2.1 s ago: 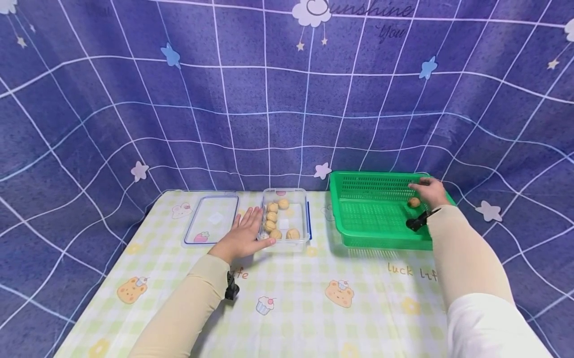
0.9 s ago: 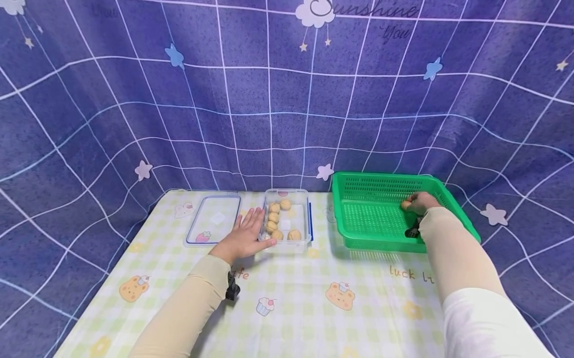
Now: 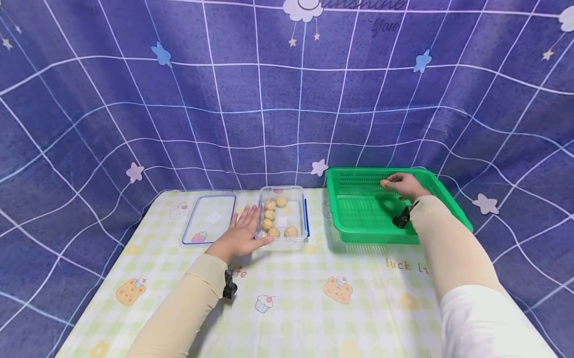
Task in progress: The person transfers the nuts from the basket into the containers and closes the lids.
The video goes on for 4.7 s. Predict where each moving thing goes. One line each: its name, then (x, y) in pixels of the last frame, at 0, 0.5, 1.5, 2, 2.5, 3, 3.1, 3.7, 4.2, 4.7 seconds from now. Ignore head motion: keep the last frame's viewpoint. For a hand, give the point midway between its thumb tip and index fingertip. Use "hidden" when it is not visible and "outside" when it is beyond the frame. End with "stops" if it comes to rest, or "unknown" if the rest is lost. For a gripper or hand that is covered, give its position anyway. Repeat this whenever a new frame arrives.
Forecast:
brown walnut: (384, 183) (368, 176) (340, 171) (321, 174) (305, 178) (295, 183) (295, 183) (283, 227) stops
right hand: (378, 183) (363, 175) (336, 170) (318, 173) (304, 177) (295, 181) (294, 181) (290, 180) (290, 186) (290, 206)

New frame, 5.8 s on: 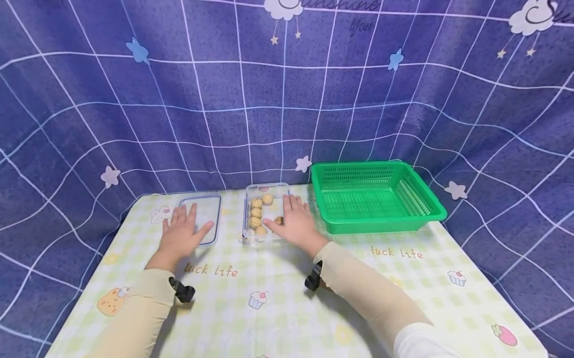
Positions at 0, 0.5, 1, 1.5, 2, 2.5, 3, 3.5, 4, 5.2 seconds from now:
clear plastic lid with blue rim: (197, 218) (197, 218) (197, 218) (195, 221) (191, 216) (199, 206) (216, 198) (236, 192) (255, 191) (265, 178)
left hand: (196, 213) (159, 205) unknown
right hand: (268, 207) (223, 197) (212, 212) (212, 220) (213, 209) (220, 200) (240, 191) (258, 188) (274, 183) (284, 171)

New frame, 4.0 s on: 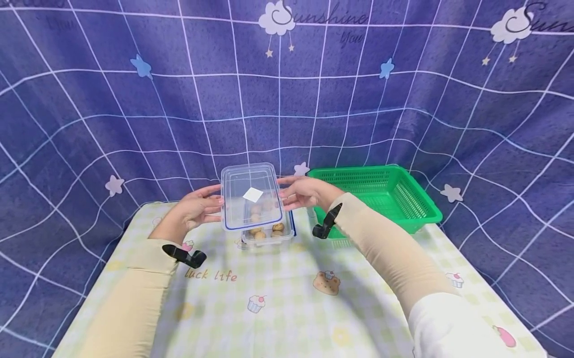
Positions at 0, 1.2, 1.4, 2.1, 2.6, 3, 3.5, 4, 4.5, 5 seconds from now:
clear plastic lid with blue rim: (252, 196) (261, 183) (262, 183) (261, 176) (260, 178) (258, 181) (259, 182) (259, 185) (261, 190) (262, 197)
left hand: (217, 194) (216, 173) (216, 173) (217, 180) (223, 185) (227, 189) (227, 190) (229, 192) (228, 197) (231, 204)
right hand: (271, 188) (281, 176) (282, 176) (282, 173) (281, 176) (281, 178) (281, 176) (286, 177) (282, 187) (281, 196)

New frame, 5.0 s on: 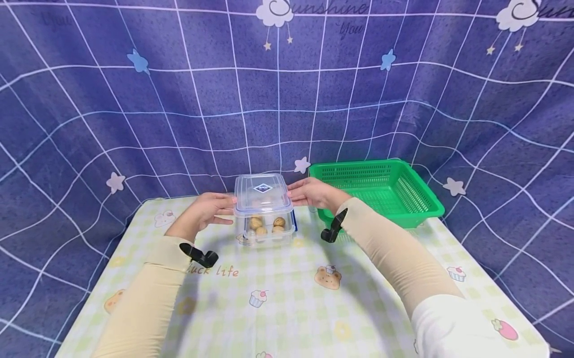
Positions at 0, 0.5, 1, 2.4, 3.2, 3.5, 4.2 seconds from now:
clear plastic lid with blue rim: (262, 193) (265, 202) (266, 205) stops
left hand: (231, 200) (235, 209) (238, 214) (243, 214) (237, 216) stops
right hand: (281, 192) (282, 202) (282, 204) (282, 205) (288, 210) stops

